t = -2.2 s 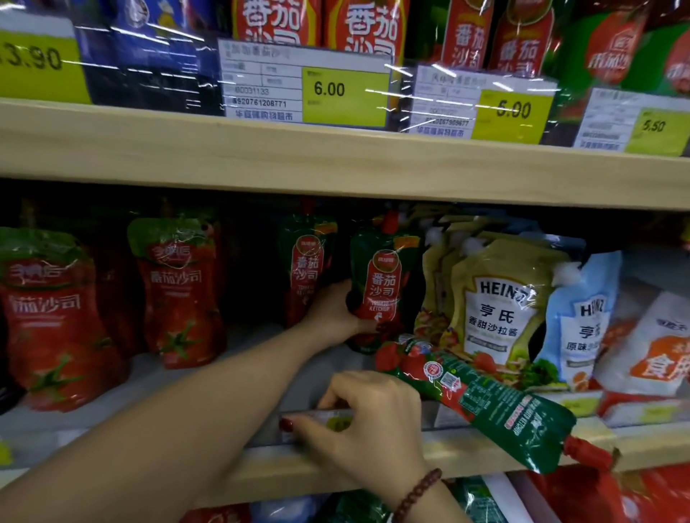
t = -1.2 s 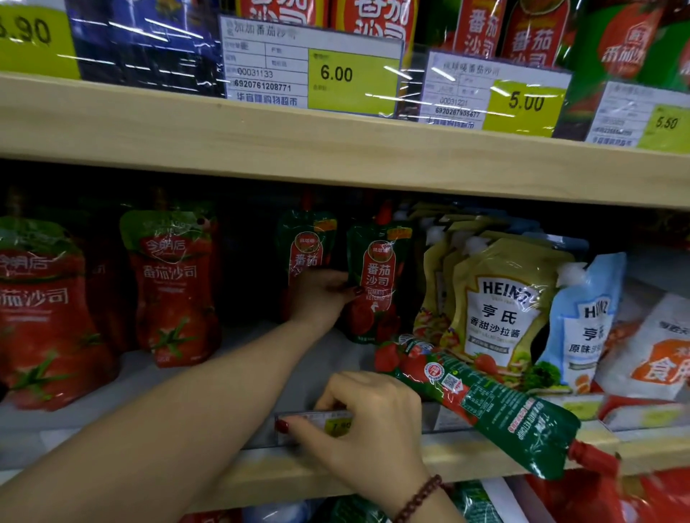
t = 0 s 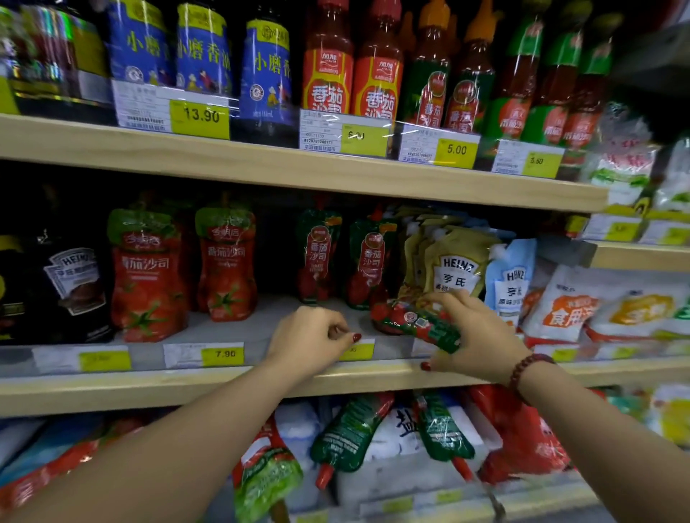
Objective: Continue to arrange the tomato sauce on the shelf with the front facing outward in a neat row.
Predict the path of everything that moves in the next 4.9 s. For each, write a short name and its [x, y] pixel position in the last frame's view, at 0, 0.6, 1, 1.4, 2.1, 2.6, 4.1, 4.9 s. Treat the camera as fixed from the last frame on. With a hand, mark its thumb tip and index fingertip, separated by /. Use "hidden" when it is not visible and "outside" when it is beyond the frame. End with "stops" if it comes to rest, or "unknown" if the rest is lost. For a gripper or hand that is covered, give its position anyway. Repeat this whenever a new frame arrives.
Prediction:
dark green ketchup pouch: [418, 325] [415, 312] [393, 291] [367, 283] [378, 279] [394, 282] [397, 274] [397, 274]
left hand: [356, 331]/[346, 331] [377, 331]/[369, 285] [389, 298]/[389, 282] [364, 284]/[361, 276] [374, 309]/[372, 287] [390, 307]/[385, 288] [352, 347]/[350, 335] [353, 341]/[352, 332]
right hand: [421, 361]/[423, 293] [445, 306]/[439, 297] [395, 269]/[402, 250] [377, 333]/[389, 339] [369, 338]/[398, 352] [368, 338]/[398, 350] [364, 441]/[362, 430] [350, 457]/[341, 427]

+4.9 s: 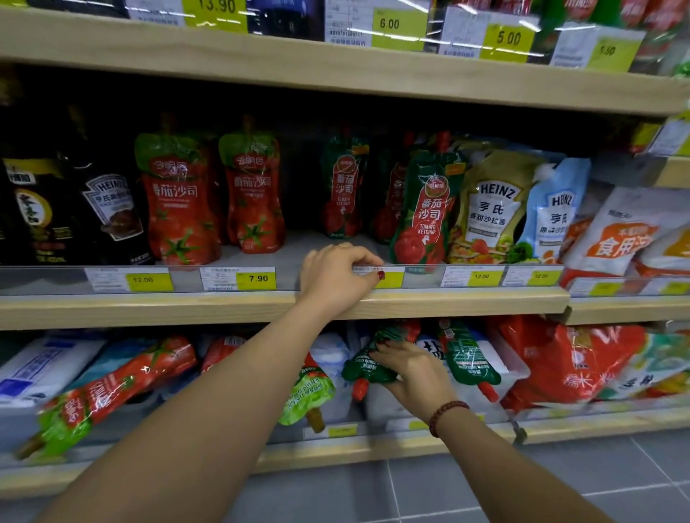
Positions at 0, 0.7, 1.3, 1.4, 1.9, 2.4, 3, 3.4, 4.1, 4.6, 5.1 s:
dark green ketchup pouch: [375, 356] [396, 284] [357, 206] [354, 203] [360, 198] [361, 209] [358, 205] [359, 201] [359, 194] stops
left hand: [382, 267]/[382, 260] [392, 233]/[399, 234] [358, 234]/[359, 209] [355, 224]/[354, 201] [362, 218]/[355, 188] [362, 232]/[350, 202] [351, 229]/[341, 206] [346, 230]/[330, 208] [391, 252]/[384, 241] [390, 263]/[387, 258] [391, 263]/[388, 256]
right hand: [379, 377]/[370, 351] [412, 227]/[410, 231] [380, 168]/[383, 166] [375, 218]/[383, 207] [355, 263]/[384, 277] [356, 262]/[385, 276] [355, 263]/[385, 277] [355, 264]/[386, 277] [439, 321]/[445, 307] [461, 393]/[468, 357] [498, 393]/[485, 388]

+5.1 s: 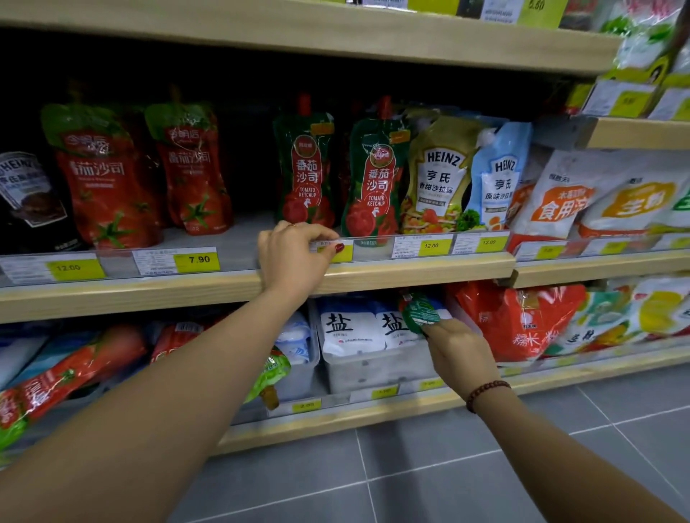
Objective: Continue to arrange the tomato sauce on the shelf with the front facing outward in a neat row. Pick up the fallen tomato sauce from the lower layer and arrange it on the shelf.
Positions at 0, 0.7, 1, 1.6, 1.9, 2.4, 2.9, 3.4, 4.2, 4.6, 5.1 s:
dark green ketchup pouch: [424, 316] [387, 258] [333, 213] [291, 162] [304, 179] [307, 179] [307, 179] [309, 183] [302, 176] stops
red tomato sauce pouch with light green top: [272, 369] [272, 369] [272, 369] [272, 369] [272, 369] [272, 369] [272, 369] [272, 369] [272, 369] [260, 350] [246, 343]
left hand: [339, 237]/[336, 230] [376, 282]/[380, 237] [342, 245]/[339, 209] [309, 187]/[290, 154] [319, 208]/[299, 178] [323, 204]/[304, 175] [320, 214]/[304, 179] [310, 220]/[305, 193] [238, 251]/[239, 231] [216, 269]/[220, 236] [214, 264]/[218, 236]
right hand: [450, 357]/[437, 353] [396, 187]/[390, 190] [339, 123]/[331, 119] [341, 239]/[354, 233] [336, 245]/[356, 254] [339, 245]/[358, 249] [338, 244]/[357, 251] [338, 246]/[358, 250] [260, 366]/[252, 342] [264, 394]/[252, 360] [240, 383]/[231, 375]

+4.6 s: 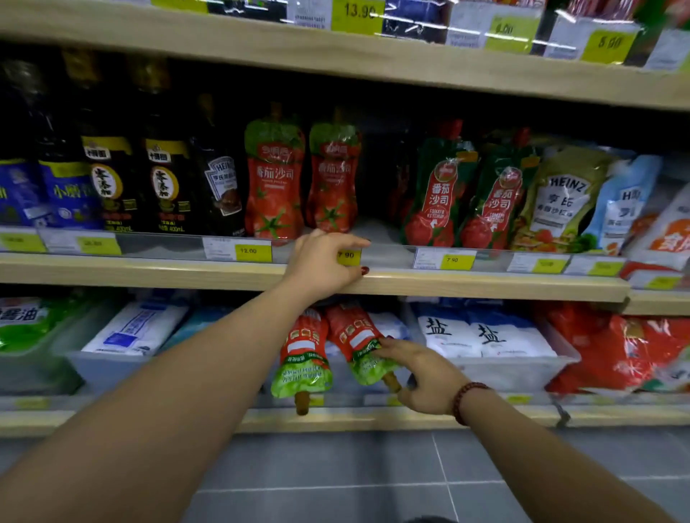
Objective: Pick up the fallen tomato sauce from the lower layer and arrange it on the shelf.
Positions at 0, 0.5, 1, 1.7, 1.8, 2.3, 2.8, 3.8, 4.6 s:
red tomato sauce pouch with light green top: [359, 343] [350, 334] [359, 293] [330, 199] [327, 191] [333, 176] [339, 189] [337, 181] [330, 172]
left hand: [367, 263]/[369, 236] [365, 260]/[366, 236] [351, 228]/[356, 222] [347, 223]/[337, 198] [345, 210]/[334, 189] [349, 199]/[334, 174] [351, 225]/[339, 197] [332, 219]/[328, 144] [300, 239]/[292, 218]
right hand: [387, 379]/[373, 348] [370, 365]/[363, 357] [381, 235]/[385, 259] [390, 192]/[384, 211] [381, 229]/[384, 247] [364, 251]/[389, 253] [365, 248]/[389, 255] [364, 247]/[388, 254] [333, 305]/[337, 284]

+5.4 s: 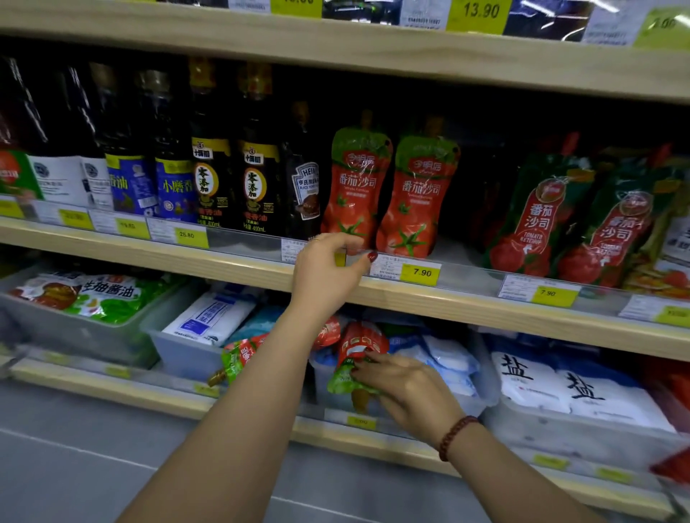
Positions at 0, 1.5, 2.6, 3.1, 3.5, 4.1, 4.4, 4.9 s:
red tomato sauce pouch with light green top: [357, 356] [384, 187] [344, 186] stops
red tomato sauce pouch with light green top: [264, 347] [264, 347] [264, 347] [264, 347] [259, 349] [274, 347] [288, 327] [348, 281]
left hand: [369, 254]/[364, 241] [346, 241]/[340, 226] [332, 254]/[326, 243] [320, 241]/[323, 233] [299, 255]/[302, 237] [292, 257]/[299, 236] [298, 242]/[303, 232] [301, 211]/[311, 210]
right hand: [371, 387]/[353, 378] [378, 200]/[380, 189] [333, 213]/[346, 217] [336, 239]/[350, 216] [278, 347]/[280, 314] [287, 363]/[281, 341] [314, 351]/[309, 332] [357, 277]/[358, 266]

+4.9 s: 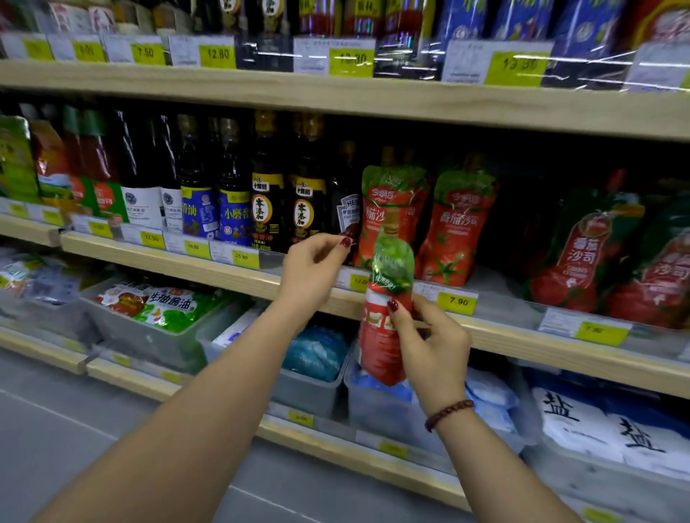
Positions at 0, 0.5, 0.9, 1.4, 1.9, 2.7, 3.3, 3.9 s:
red tomato sauce pouch with light green top: [386, 307] [448, 263] [462, 250] [492, 265] [493, 211] [458, 224] [452, 231] [454, 205]
left hand: [344, 240]/[353, 240] [469, 320]/[441, 244] [457, 291]/[460, 246] [447, 300]/[479, 254] [418, 289]/[420, 271] [415, 282]/[415, 282] [414, 282]/[417, 282] [355, 232]/[354, 222]
right hand: [394, 303]/[396, 293] [452, 261]/[460, 254] [487, 260]/[480, 244] [474, 287]/[479, 264] [476, 225]/[494, 204] [445, 246]/[457, 223] [438, 261]/[448, 238] [408, 227]/[418, 204]

